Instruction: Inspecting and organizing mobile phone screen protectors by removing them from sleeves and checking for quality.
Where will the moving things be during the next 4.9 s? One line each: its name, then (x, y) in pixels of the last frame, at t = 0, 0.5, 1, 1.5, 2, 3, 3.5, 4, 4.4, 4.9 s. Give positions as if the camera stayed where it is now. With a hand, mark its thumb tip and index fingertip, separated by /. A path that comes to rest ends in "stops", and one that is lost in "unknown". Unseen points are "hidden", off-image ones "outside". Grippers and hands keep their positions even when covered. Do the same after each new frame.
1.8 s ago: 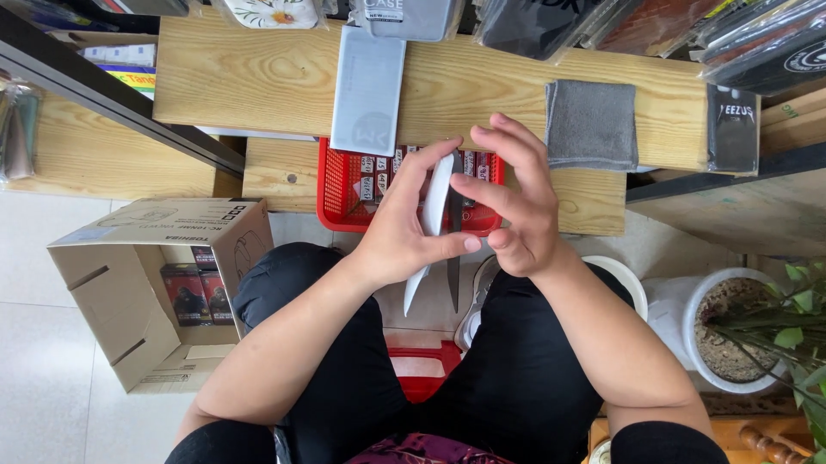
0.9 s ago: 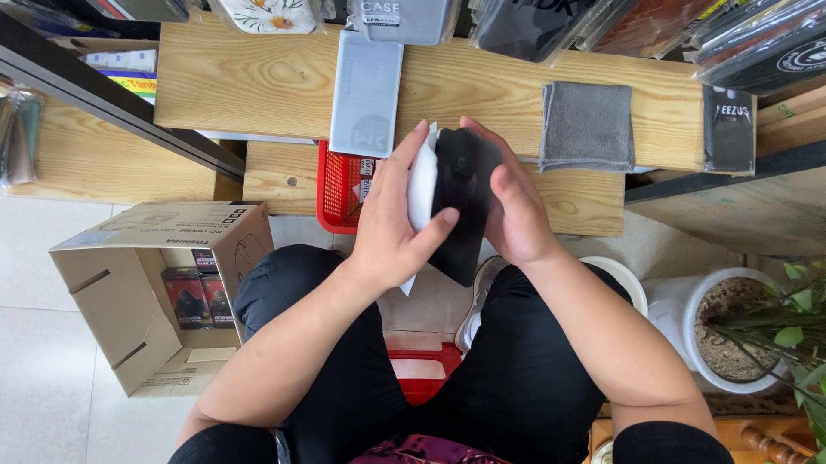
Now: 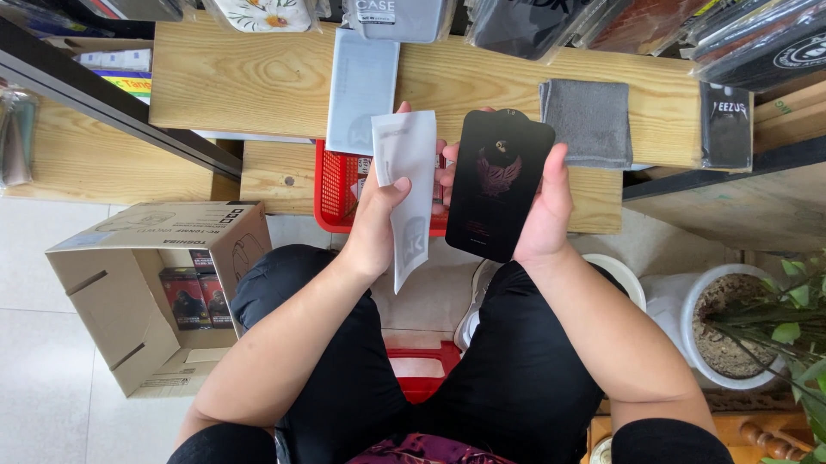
white translucent sleeve: (409, 193) (410, 195) (408, 196) (407, 196) (407, 196) (409, 195) (410, 197) (419, 198) (435, 198) (439, 195)
left hand: (411, 181)/(421, 121) (408, 183)/(420, 125) (412, 180)/(420, 126) (409, 175)/(406, 116) (407, 172)/(403, 120) (415, 167)/(419, 123) (422, 168)/(426, 126) (413, 168)/(427, 144) (437, 181)/(441, 178) (439, 193)/(435, 194)
right hand: (564, 147)/(476, 113) (555, 143)/(462, 129) (561, 130)/(463, 134) (562, 132)/(481, 108) (557, 147)/(480, 111) (561, 135)/(480, 106) (560, 127)/(478, 104) (550, 145)/(473, 112) (552, 174)/(519, 99) (544, 172)/(522, 97)

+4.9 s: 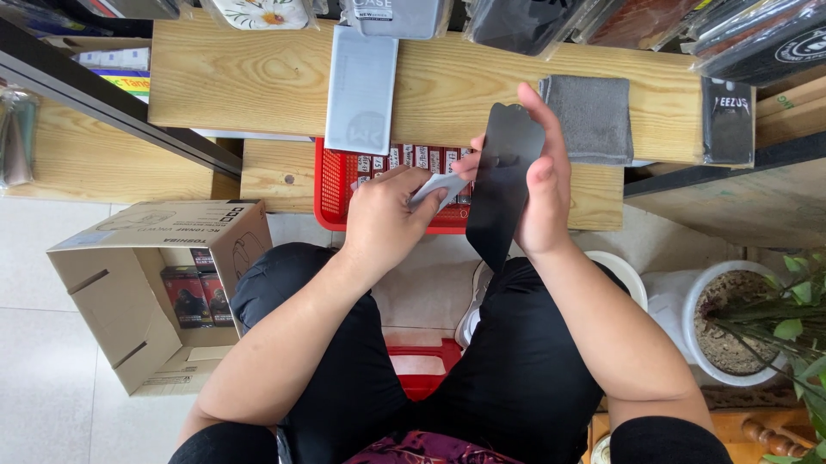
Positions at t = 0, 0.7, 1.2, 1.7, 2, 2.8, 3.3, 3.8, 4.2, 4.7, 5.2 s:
black glass screen protector: (502, 184) (537, 147) (525, 144) (486, 154) (438, 158) hidden hidden hidden hidden hidden hidden
white translucent sleeve: (438, 192) (431, 207) (426, 195) (437, 194) (426, 222) (430, 232) (436, 228) (399, 193) (417, 175) (452, 210) (435, 235)
left hand: (437, 190)/(434, 191) (434, 184)/(438, 178) (434, 188)/(443, 182) (443, 193)/(446, 191) (425, 178)/(429, 185) (441, 171)/(445, 178) (452, 196)/(452, 184) (349, 123)/(367, 154) (373, 137)/(394, 166) (437, 175)/(424, 202) (441, 171)/(434, 196)
right hand: (541, 168)/(520, 93) (622, 120)/(588, 82) (602, 108)/(578, 94) (521, 140)/(528, 100) (444, 190)/(440, 141) (440, 204)/(446, 167) (450, 184)/(451, 167) (396, 264)/(403, 278) (405, 237)/(400, 247) (484, 150)/(473, 167) (466, 161)/(458, 187)

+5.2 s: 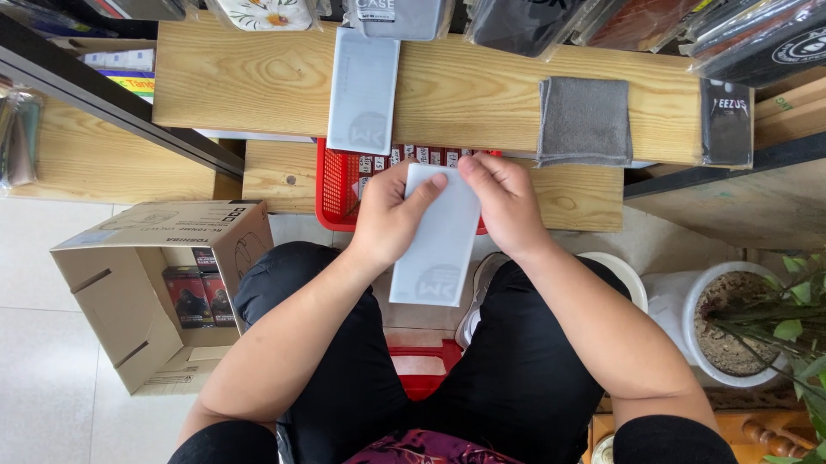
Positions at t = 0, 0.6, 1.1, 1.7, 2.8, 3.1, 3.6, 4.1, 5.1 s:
white translucent sleeve: (436, 235) (382, 161) (357, 94) (367, 79) hidden hidden hidden hidden hidden
stack of white sleeved screen protectors: (363, 90) (363, 90) (363, 90) (372, 82) (445, 84) (457, 97) (467, 80) (470, 82) (438, 148)
left hand: (442, 171)/(436, 195) (329, 88)/(357, 111) (346, 94)/(335, 59) (403, 111)/(363, 71) (458, 142)/(421, 70) (448, 121)/(411, 58) (456, 127)/(420, 51) (459, 132)/(422, 60) (408, 174)/(489, 147)
right hand: (467, 162)/(459, 187) (411, 206)/(408, 243) (433, 184)/(428, 206) (436, 143)/(434, 156) (444, 103)/(440, 91) (460, 110)/(454, 95) (475, 101)/(475, 73) (469, 107)/(475, 78) (422, 206)/(416, 219)

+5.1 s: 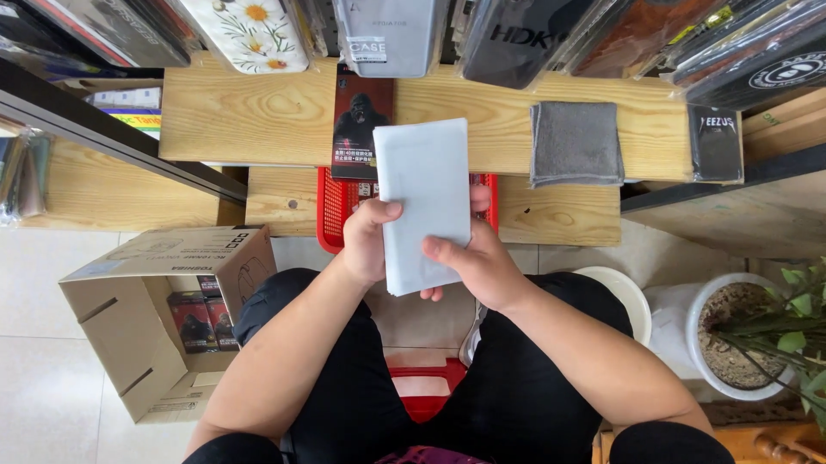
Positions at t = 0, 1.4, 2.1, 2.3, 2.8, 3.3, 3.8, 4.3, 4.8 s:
stack of white sleeved screen protectors: (423, 204) (423, 187) (426, 180) (427, 179) (428, 171) (432, 166) (435, 162) (448, 154) (449, 140)
left hand: (402, 212)/(480, 181) (397, 189)/(426, 162) (382, 178)/(412, 165) (383, 176)/(414, 165) (378, 169)/(403, 154) (388, 148)/(389, 142) (364, 157)/(393, 148) (343, 159)/(364, 120) (437, 158)/(426, 127)
right hand: (417, 239)/(412, 251) (432, 223)/(417, 244) (441, 214)/(422, 236) (442, 211)/(422, 233) (450, 204)/(426, 224) (453, 200)/(428, 219) (462, 194)/(434, 215) (452, 200)/(439, 220) (431, 172)/(444, 160)

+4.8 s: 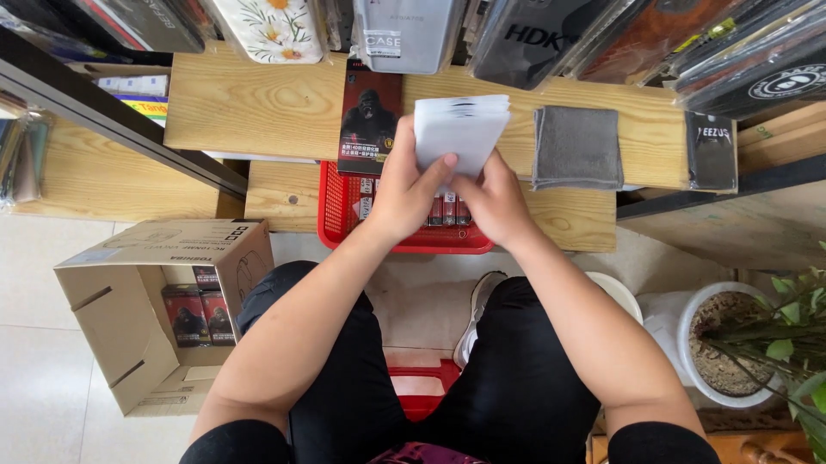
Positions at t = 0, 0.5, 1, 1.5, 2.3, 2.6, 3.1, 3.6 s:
stack of white sleeved screen protectors: (458, 133) (465, 111) (464, 114) (441, 117) (481, 151) (482, 151) (500, 151) (526, 142)
red and black gorilla box: (369, 119) (369, 119) (369, 119) (369, 119) (379, 123) (418, 144) (448, 181) (425, 190)
left hand: (446, 151)/(436, 120) (458, 123)/(446, 89) (459, 129)/(442, 94) (486, 148)/(408, 79) (390, 154)/(340, 98) (415, 197)/(387, 155) (444, 214)/(416, 126) (412, 190)/(403, 148)
right hand: (439, 164)/(452, 154) (457, 128)/(474, 102) (454, 132)/(466, 104) (451, 152)/(457, 141) (458, 153)/(462, 159) (469, 152)/(466, 153) (478, 168)/(479, 155) (510, 163)/(511, 108)

